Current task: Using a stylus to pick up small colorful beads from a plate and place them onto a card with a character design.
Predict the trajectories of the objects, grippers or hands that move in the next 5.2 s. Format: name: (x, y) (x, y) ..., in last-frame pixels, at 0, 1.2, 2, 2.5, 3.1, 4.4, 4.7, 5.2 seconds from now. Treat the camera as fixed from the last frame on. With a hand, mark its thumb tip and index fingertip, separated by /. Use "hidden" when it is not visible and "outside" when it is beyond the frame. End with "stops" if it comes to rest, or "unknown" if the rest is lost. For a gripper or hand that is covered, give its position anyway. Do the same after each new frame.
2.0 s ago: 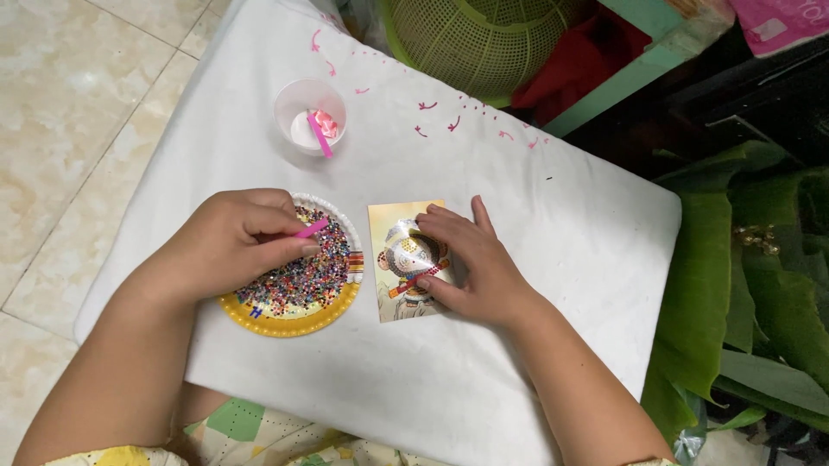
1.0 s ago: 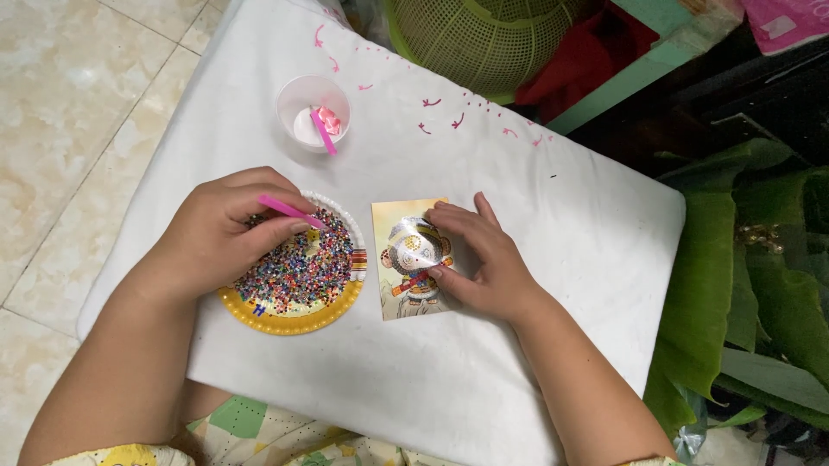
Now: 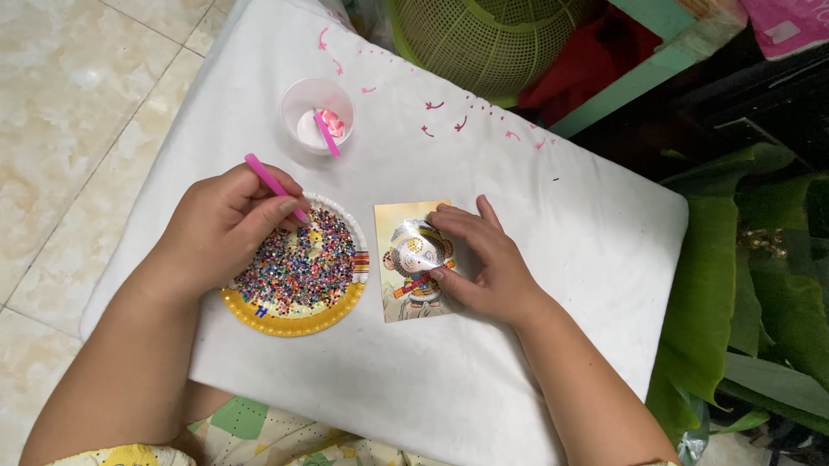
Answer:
pink stylus pen: (278, 190) (266, 176) (255, 176) (250, 175) (243, 177) (251, 186) (251, 188) (242, 179)
left hand: (289, 200)/(299, 194) (282, 194)/(281, 190) (275, 197)/(273, 192) (268, 196)/(267, 190) (257, 199)/(254, 199) (264, 208)/(261, 212) (266, 209)/(259, 213) (259, 199)/(257, 199)

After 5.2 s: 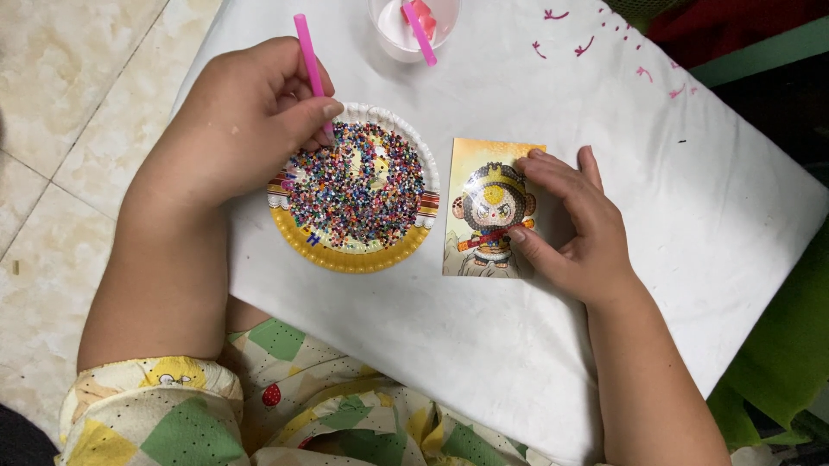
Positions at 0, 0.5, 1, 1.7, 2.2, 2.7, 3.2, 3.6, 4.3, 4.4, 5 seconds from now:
pink stylus pen: (315, 78) (313, 72) (302, 62) (308, 61) (366, 177) (368, 172) (365, 161) (363, 154) stops
left hand: (331, 107)/(329, 107) (324, 103)/(319, 99) (324, 97)/(321, 93) (329, 100)/(326, 97) (371, 199)/(353, 211) (373, 189)/(375, 203) (373, 181)/(378, 190) (369, 176)/(378, 182) stops

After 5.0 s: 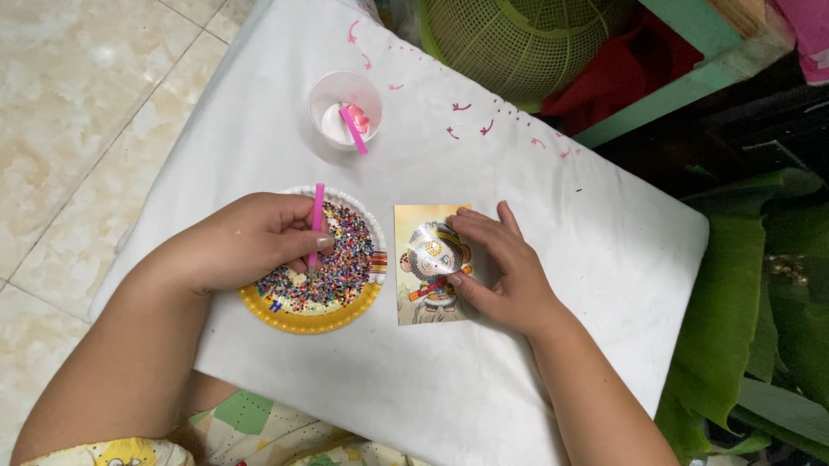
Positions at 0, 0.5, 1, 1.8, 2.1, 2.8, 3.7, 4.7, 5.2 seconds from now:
pink stylus pen: (317, 225) (319, 230) (316, 219) (313, 224) (312, 220) (313, 213) (321, 237) (316, 224) (271, 170)
left hand: (322, 241)/(332, 244) (328, 243)/(336, 253) (326, 227)/(333, 244) (324, 234)/(326, 249) (325, 230)/(322, 248) (319, 238)/(331, 232) (332, 261)/(336, 262) (328, 247)/(339, 242) (286, 187)/(291, 185)

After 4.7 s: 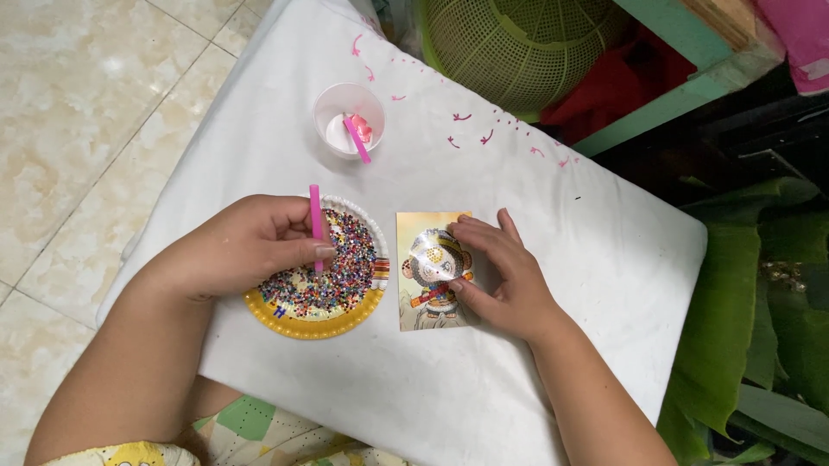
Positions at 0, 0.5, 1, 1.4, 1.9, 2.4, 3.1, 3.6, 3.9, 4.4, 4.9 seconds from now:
pink stylus pen: (317, 229) (274, 176) (263, 179) (267, 182) (265, 182) (266, 182) (294, 195) (276, 177) (234, 197) (222, 213) (223, 212)
left hand: (329, 252)/(340, 247) (289, 193)/(294, 190) (283, 210)/(282, 202) (284, 210)/(278, 212) (284, 211)/(277, 211) (284, 208)/(278, 211) (305, 213)/(308, 216) (295, 191)/(305, 198) (262, 207)/(268, 207) (250, 220)/(245, 215) (251, 218)/(247, 216)

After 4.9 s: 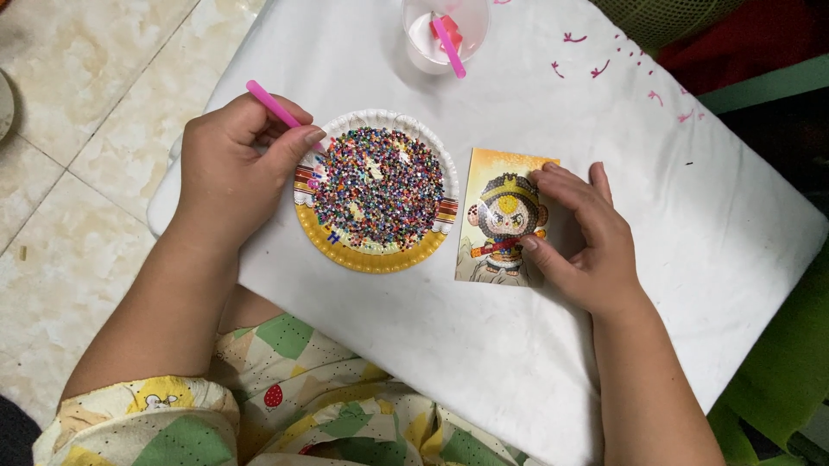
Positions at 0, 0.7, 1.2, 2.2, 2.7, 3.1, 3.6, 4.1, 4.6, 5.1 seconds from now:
pink stylus pen: (286, 118) (290, 114) (525, 143) (525, 154) (518, 131) (275, 82) (280, 123) (281, 121) (285, 114) (517, 149)
left hand: (315, 130)/(311, 127) (328, 129)/(321, 126) (532, 171)/(506, 166) (537, 178)/(503, 173) (535, 155)/(515, 152) (317, 94)/(307, 86) (312, 128)/(304, 129) (314, 130)/(305, 132) (328, 127)/(315, 125) (530, 177)/(513, 170)
right hand: (526, 240)/(539, 187) (525, 240)/(539, 186) (551, 237)/(546, 185) (553, 235)/(544, 184) (551, 236)/(543, 181) (545, 233)/(540, 184) (545, 230)/(541, 182) (545, 229)/(543, 183) (545, 233)/(543, 182) (552, 235)/(545, 183)

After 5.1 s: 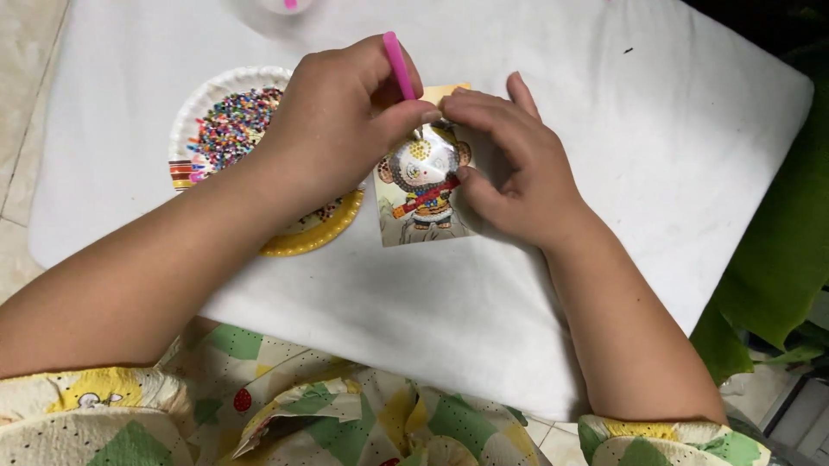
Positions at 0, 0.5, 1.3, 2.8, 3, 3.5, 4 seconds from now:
pink stylus pen: (404, 82) (407, 87) (210, 20) (178, 88) (374, 83) (417, 92) (407, 81)
left hand: (430, 112)/(406, 108) (433, 118)/(411, 108) (242, 24)/(236, 36) (247, 99)/(228, 91) (410, 116)/(386, 110) (440, 123)/(422, 118) (433, 107)/(412, 102)

